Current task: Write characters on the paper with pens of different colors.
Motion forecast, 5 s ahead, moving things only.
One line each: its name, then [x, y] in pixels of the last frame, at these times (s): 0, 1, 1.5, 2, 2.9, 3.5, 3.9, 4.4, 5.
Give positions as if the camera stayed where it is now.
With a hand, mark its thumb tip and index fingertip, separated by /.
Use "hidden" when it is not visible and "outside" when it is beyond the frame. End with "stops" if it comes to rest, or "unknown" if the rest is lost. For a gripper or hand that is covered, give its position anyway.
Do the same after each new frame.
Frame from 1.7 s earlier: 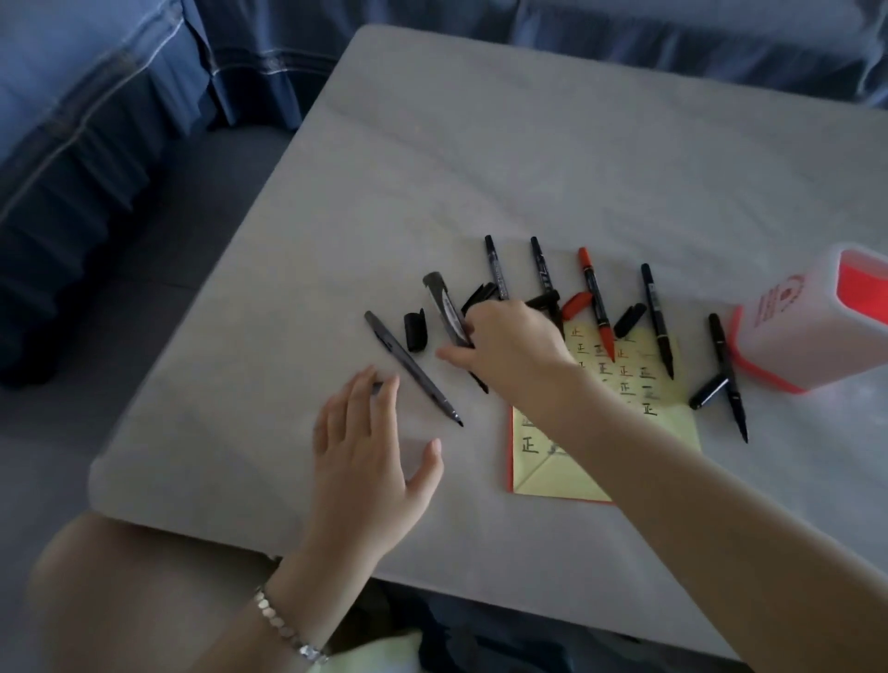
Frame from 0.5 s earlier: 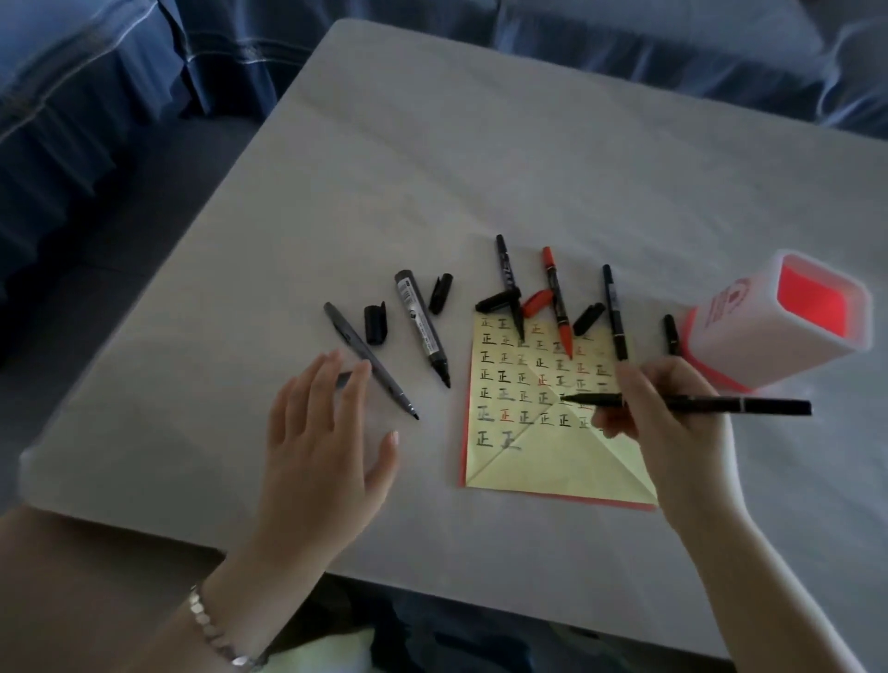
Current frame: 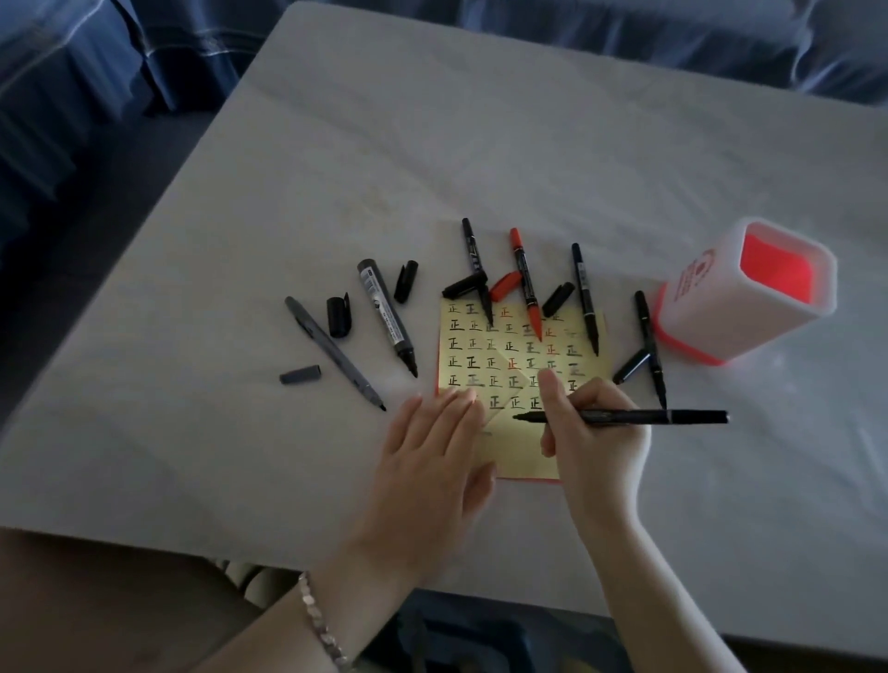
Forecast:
black twin-tip marker pen: [622, 416] [597, 432] [602, 433] [601, 433] [642, 412] [452, 289] [431, 304] stops
black twin-tip marker pen: [477, 271] [477, 271] [477, 271] [477, 271] [477, 271] [477, 271] [477, 271] [470, 257] [687, 405]
left hand: [493, 464]/[482, 410] [491, 452]/[475, 403] [490, 453]/[474, 404] [491, 452]/[475, 404] [481, 465]/[482, 429] [462, 488]/[471, 455] [461, 489]/[469, 456] [461, 487]/[470, 457] [465, 490]/[462, 469]
right hand: [546, 371]/[554, 421] [533, 394]/[540, 432] [537, 398]/[549, 440] [530, 402]/[539, 438] [573, 363]/[588, 393] [418, 303]/[464, 318] [491, 275]/[498, 288] [487, 294]/[492, 290] [591, 404]/[604, 396]

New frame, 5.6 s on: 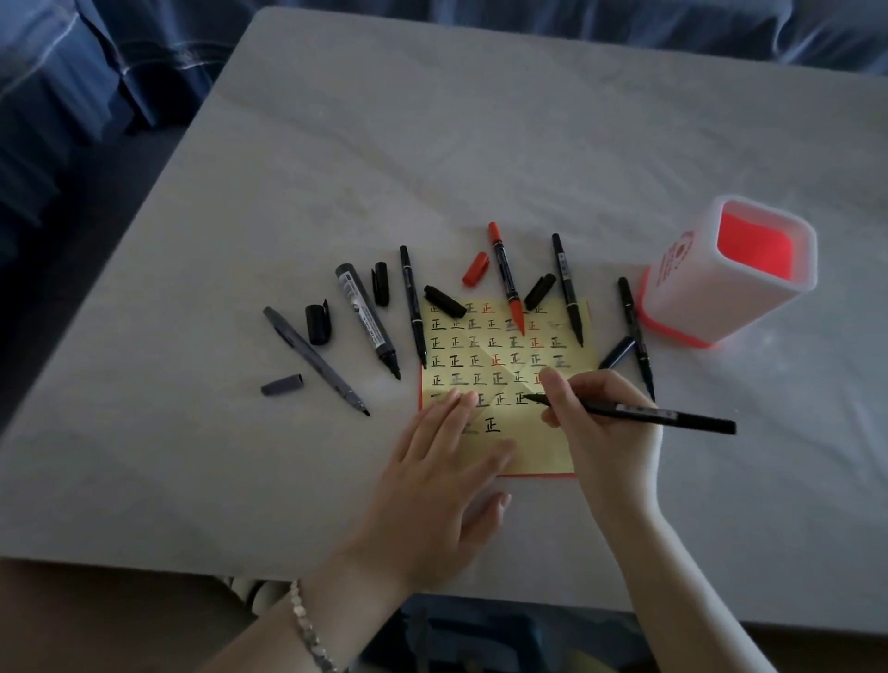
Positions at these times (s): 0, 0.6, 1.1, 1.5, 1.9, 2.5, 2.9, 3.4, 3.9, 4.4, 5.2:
black twin-tip marker pen: [630, 412] [602, 421] [604, 420] [607, 419] [609, 420] [602, 419] [644, 423] [592, 249] [478, 306] stops
red twin-tip marker pen: [506, 278] [506, 278] [506, 278] [506, 278] [506, 278] [506, 278] [506, 278] [506, 278] [506, 278] [496, 267] [668, 430]
left hand: [501, 490]/[503, 446] [502, 485]/[507, 448] [502, 484]/[506, 447] [502, 482]/[507, 448] [503, 484]/[507, 446] [502, 484]/[506, 447] [502, 484]/[506, 447] [500, 489]/[502, 446] [498, 491]/[501, 445] [499, 491]/[501, 445] [519, 485]/[514, 463]
right hand: [541, 368]/[549, 395] [539, 381]/[547, 419] [544, 383]/[552, 421] [542, 390]/[556, 428] [546, 386]/[553, 423] [538, 392]/[548, 428] [576, 373]/[575, 407] [551, 274]/[548, 302] [481, 287]/[495, 308] [506, 287]/[525, 270] [581, 396]/[585, 392]

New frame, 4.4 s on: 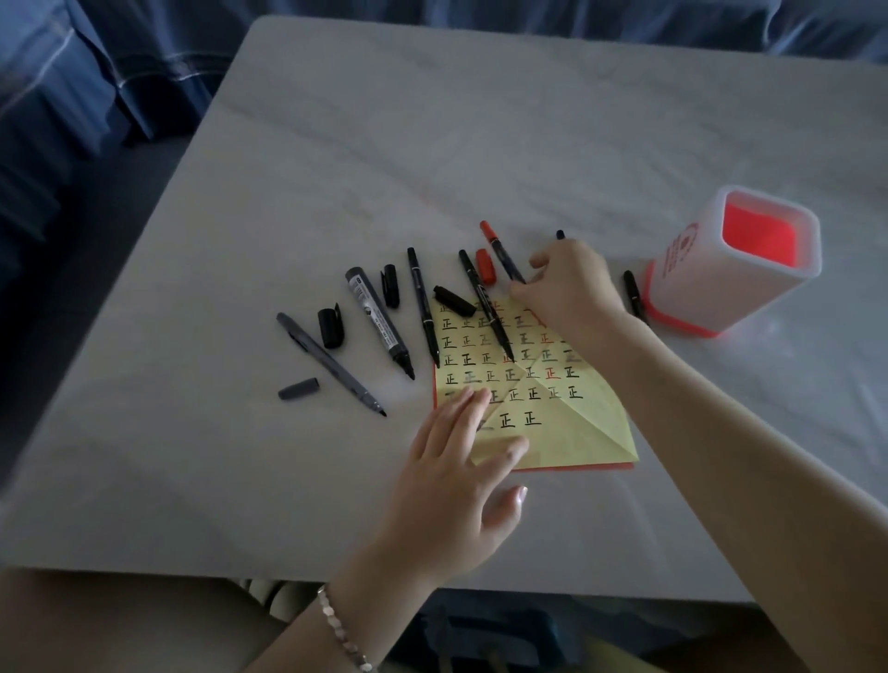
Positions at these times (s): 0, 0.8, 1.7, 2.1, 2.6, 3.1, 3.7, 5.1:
red twin-tip marker pen: [508, 265] [687, 416] [651, 418] [659, 417] [659, 419] [653, 419] [672, 419] [521, 296]
black marker pen with white label: [561, 236] [561, 236] [561, 236] [561, 236] [561, 236] [561, 236] [561, 236] [577, 282]
left hand: [517, 485]/[516, 440] [537, 479]/[530, 457] [543, 473]/[553, 439] [542, 474]/[552, 442] [543, 474]/[552, 442] [543, 475]/[550, 442] [542, 476]/[548, 440] [534, 475]/[545, 437]
right hand: [515, 284]/[532, 267] [596, 388]/[600, 384] [585, 379]/[590, 417] [598, 378]/[602, 418] [592, 386]/[602, 425] [585, 385]/[592, 421] [605, 393]/[613, 425] [574, 285]/[581, 275]

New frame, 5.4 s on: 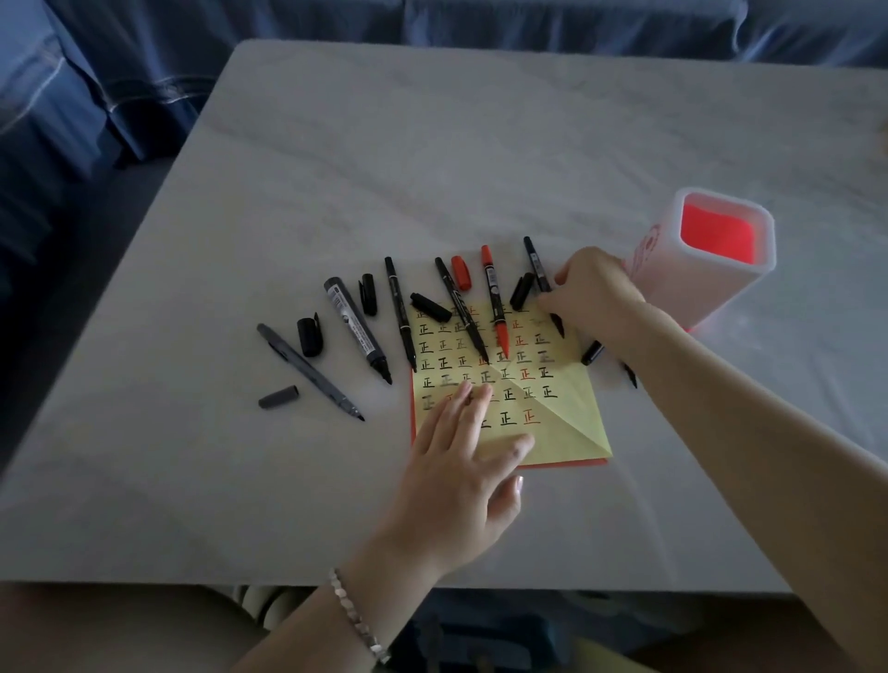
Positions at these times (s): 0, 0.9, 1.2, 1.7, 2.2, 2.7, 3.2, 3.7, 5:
black marker pen with white label: [544, 284] [663, 395] [661, 404] [646, 409] stops
left hand: [510, 474]/[520, 439] [545, 474]/[547, 447] stops
right hand: [539, 293]/[554, 296] [579, 363]/[598, 391] [588, 371]/[603, 406] [578, 381]/[591, 414] [584, 382]/[596, 413] [579, 393]/[597, 420] [577, 390]/[594, 417] [571, 395]/[592, 420] [580, 393]/[601, 417]

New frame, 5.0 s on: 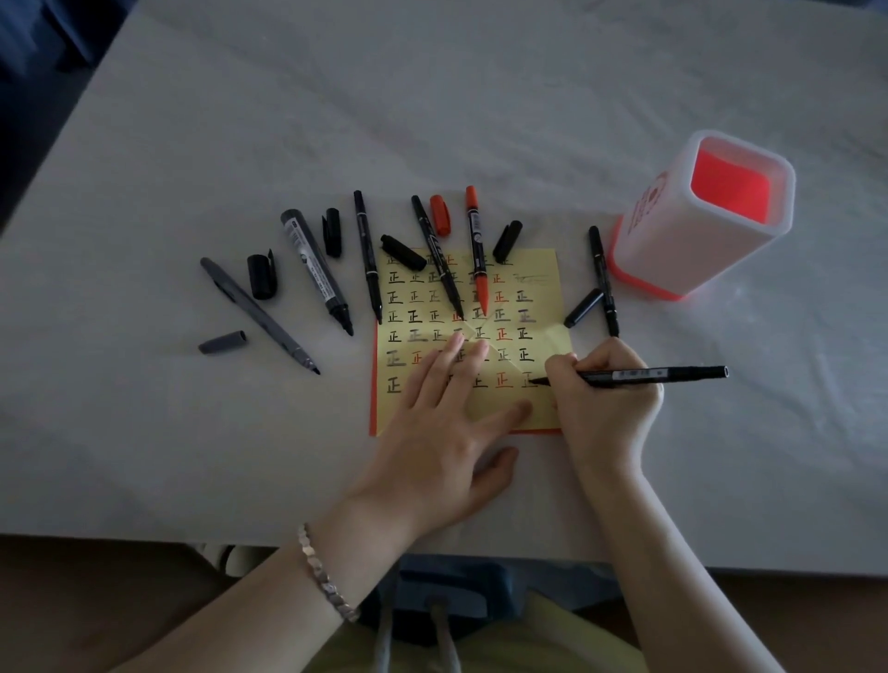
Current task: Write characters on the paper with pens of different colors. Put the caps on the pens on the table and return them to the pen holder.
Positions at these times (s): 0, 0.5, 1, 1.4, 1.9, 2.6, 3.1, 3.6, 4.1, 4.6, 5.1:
black marker pen with white label: [629, 376] [717, 323] [559, 237] [539, 262] stops
slim black marker pen: [604, 282] [604, 282] [604, 282] [604, 288] [637, 276] [663, 384] [646, 385] [646, 385] [652, 387] [646, 387] [682, 396]
left hand: [514, 443]/[521, 407] [506, 446]/[508, 410] [510, 443]/[521, 407] [509, 442]/[532, 400] [509, 443]/[533, 404] stops
right hand: [558, 357]/[579, 384] [631, 288]/[633, 310] [538, 230]/[577, 263] [609, 284]/[620, 300] [632, 320]/[633, 338] [598, 337]/[605, 388] [578, 342]/[580, 383] [580, 345]/[583, 384] [587, 351]/[591, 391] [575, 357]/[583, 394] [618, 348]/[613, 385]

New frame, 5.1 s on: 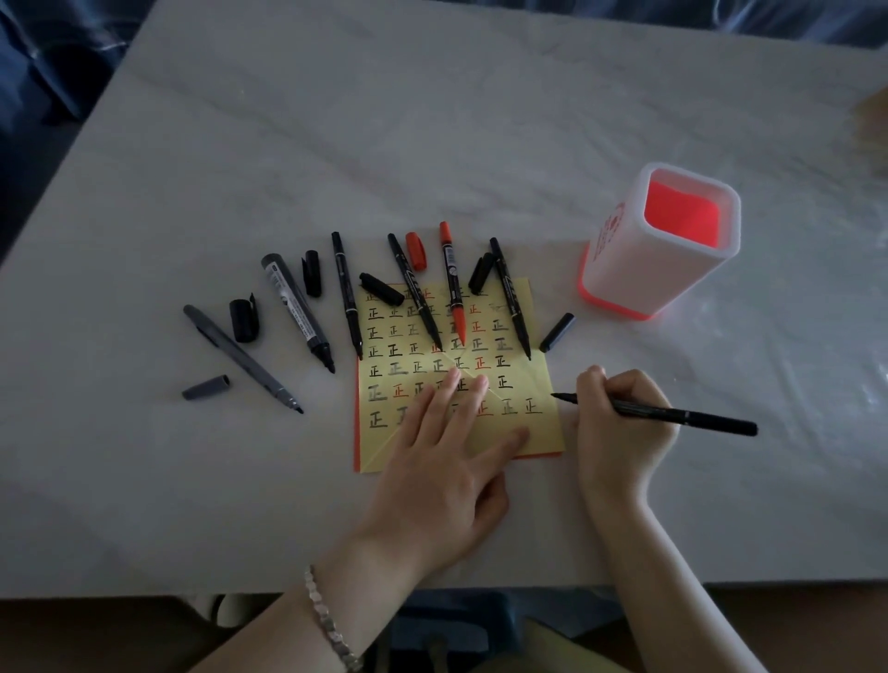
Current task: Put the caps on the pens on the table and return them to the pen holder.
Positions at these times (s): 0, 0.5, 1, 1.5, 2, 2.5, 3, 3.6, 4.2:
black marker pen with white label: [511, 297] [511, 297] [511, 297] [511, 297] [511, 297] [511, 297] [511, 297] [511, 297] [741, 149]
slim black marker pen: [655, 413] [720, 341] [847, 327] outside [805, 240] [809, 277] [770, 209] [761, 222] [761, 222]
slim black pen cap: [556, 332] [556, 332] [578, 315] [634, 261] [638, 256] [642, 324] [694, 221] hidden hidden
black pen cap with clip: [481, 272] [481, 272] [481, 272] [481, 272] [481, 272] [481, 272] [471, 264] [455, 251] [484, 240]
left hand: [504, 472]/[518, 432] [559, 395]/[557, 366] [599, 332]/[584, 326] [704, 262]/[688, 260] [711, 253]/[708, 260] [674, 325]/[624, 341] [490, 235]/[494, 237] [484, 232]/[477, 245] [525, 219]/[530, 224]
right hand: [592, 369]/[589, 406] [660, 291]/[644, 326] [785, 270]/[742, 300] [860, 180]/[803, 239] [760, 209]/[750, 269] [729, 254]/[716, 328] [738, 207]/[729, 215] [546, 278]/[549, 277] [687, 140]/[683, 154]

